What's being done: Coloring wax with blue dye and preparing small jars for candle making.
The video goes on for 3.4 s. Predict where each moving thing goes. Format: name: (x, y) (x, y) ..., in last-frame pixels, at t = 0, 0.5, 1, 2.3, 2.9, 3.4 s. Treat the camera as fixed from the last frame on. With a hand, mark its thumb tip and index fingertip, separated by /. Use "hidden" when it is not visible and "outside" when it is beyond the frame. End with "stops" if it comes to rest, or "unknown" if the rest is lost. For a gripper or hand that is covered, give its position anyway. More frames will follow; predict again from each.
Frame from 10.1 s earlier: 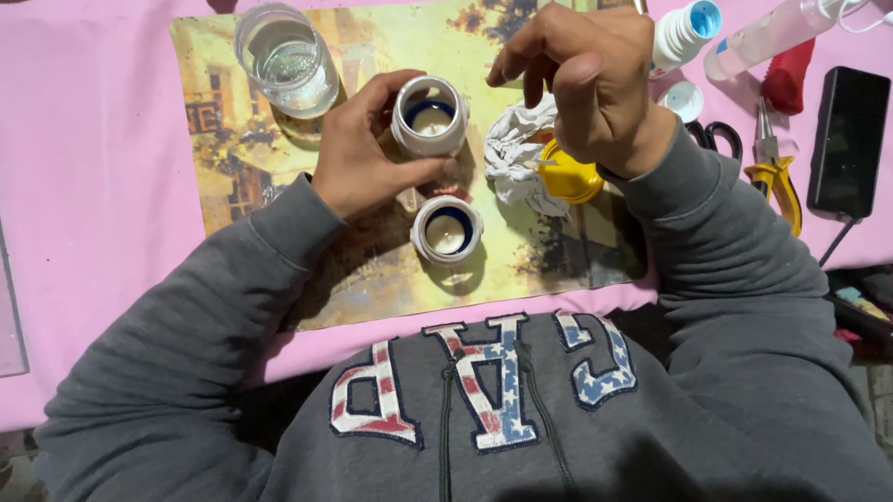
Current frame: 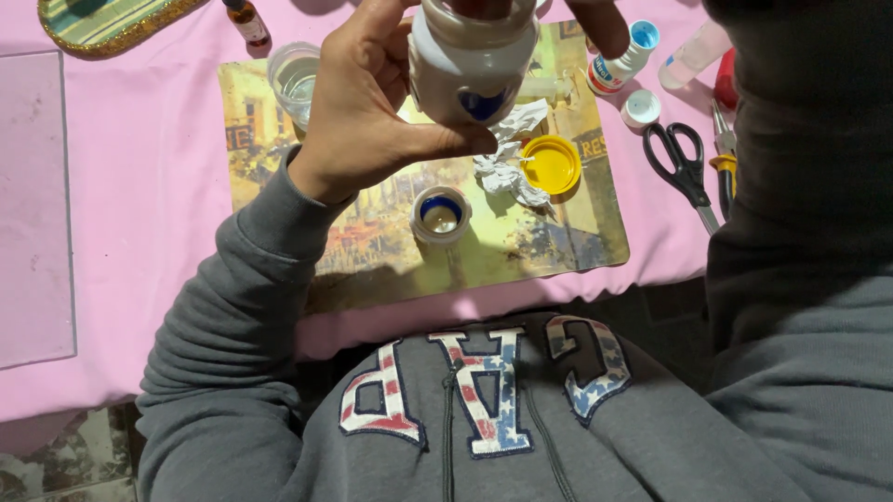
small white jar with heart cutout: (472, 59) (465, 60) (463, 62) (443, 76) (424, 99) (423, 101)
left hand: (500, 149)/outside (494, 143)/outside (489, 149)/outside (449, 124)/(440, 45) (437, 147)/(411, 55) (438, 262)/(430, 168)

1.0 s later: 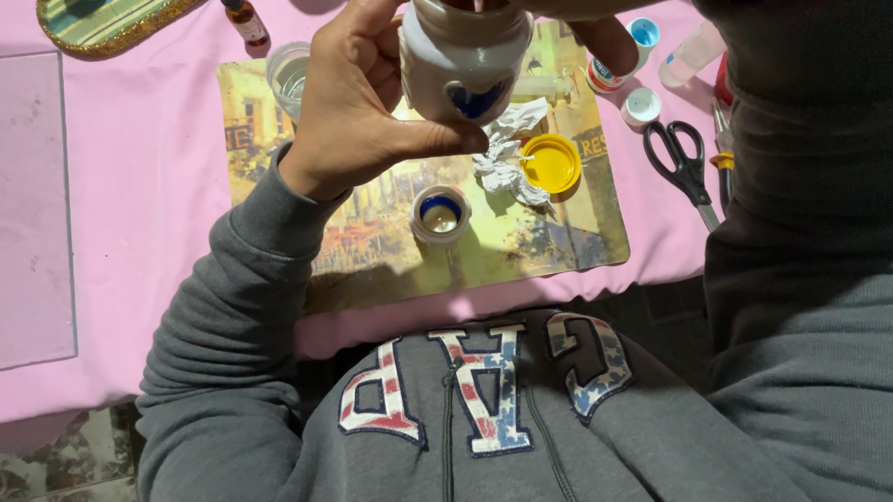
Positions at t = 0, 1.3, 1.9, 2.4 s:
small white jar with heart cutout: (465, 59) (444, 73) (425, 96) (424, 98)
left hand: (491, 146)/outside (450, 122)/(441, 42) (438, 145)/(412, 52) (440, 260)/(431, 166)

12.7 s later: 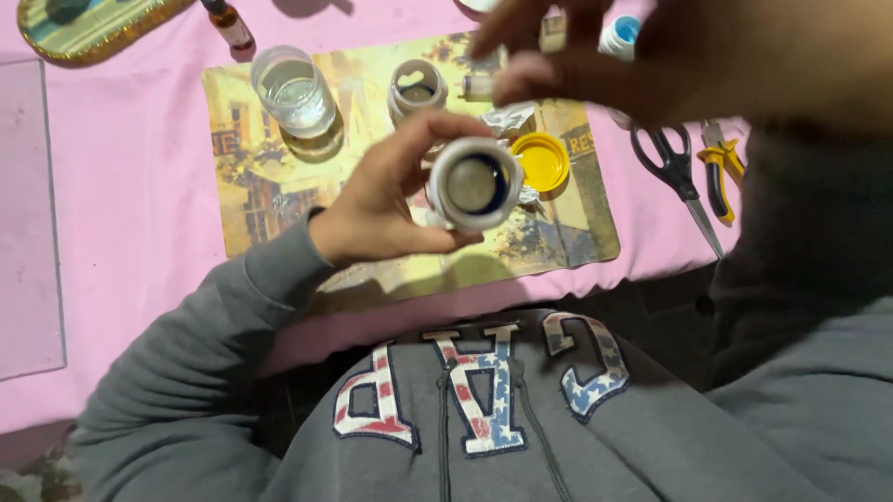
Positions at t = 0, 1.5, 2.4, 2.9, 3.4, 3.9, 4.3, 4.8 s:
small white jar with blue wax: (474, 184) (428, 196) (438, 194) (410, 179) (413, 182) (414, 186) (419, 200) (410, 192)
left hand: (476, 240)/(480, 134) (463, 244)/(466, 167) (460, 247)/(460, 162) (430, 221)/(425, 155) (441, 232)/(428, 154) (443, 238)/(429, 155) (440, 249)/(431, 161) (443, 246)/(428, 147)
right hand: (525, 97)/(494, 59) (495, 200)/(502, 217) (471, 191)/(490, 182) (476, 189)/(493, 170) (487, 184)/(483, 165) (473, 169)/(490, 161) (426, 181)/(437, 168) (473, 162)/(470, 144)

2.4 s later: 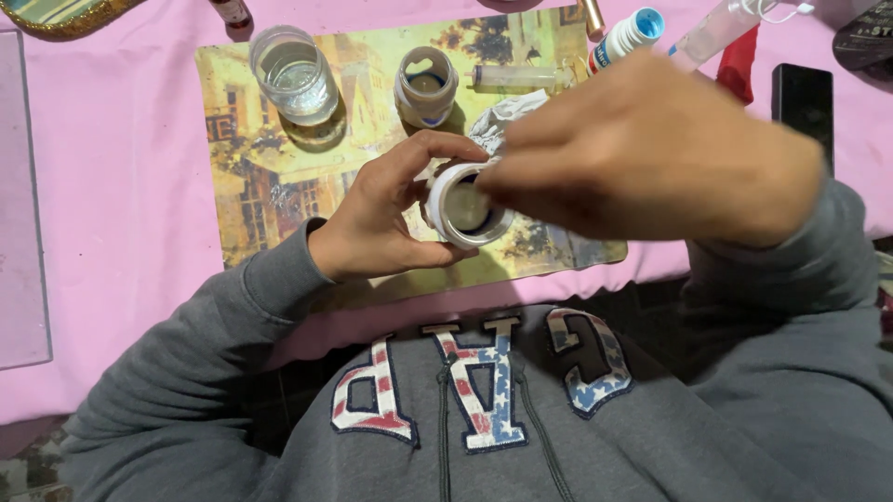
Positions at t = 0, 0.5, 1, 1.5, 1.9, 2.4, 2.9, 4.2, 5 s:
small white jar with blue wax: (467, 205) (430, 180) (438, 189) (435, 189) (439, 204) (430, 196) (439, 213) outside outside
left hand: (472, 247)/(476, 159) (437, 217)/(434, 147) (451, 230)/(441, 148) (452, 236)/(439, 148) (448, 246)/(442, 155) (451, 244)/(438, 139) (450, 259)/(446, 149) (374, 21)/outside unknown
right hand: (491, 193)/(512, 184) (489, 186)/(507, 166) (497, 179)/(495, 159) (484, 163)/(502, 155) (439, 178)/(451, 164) (485, 156)/(483, 137) (508, 236)/(450, 165) (480, 178)/(480, 152) (523, 151)/(532, 146)

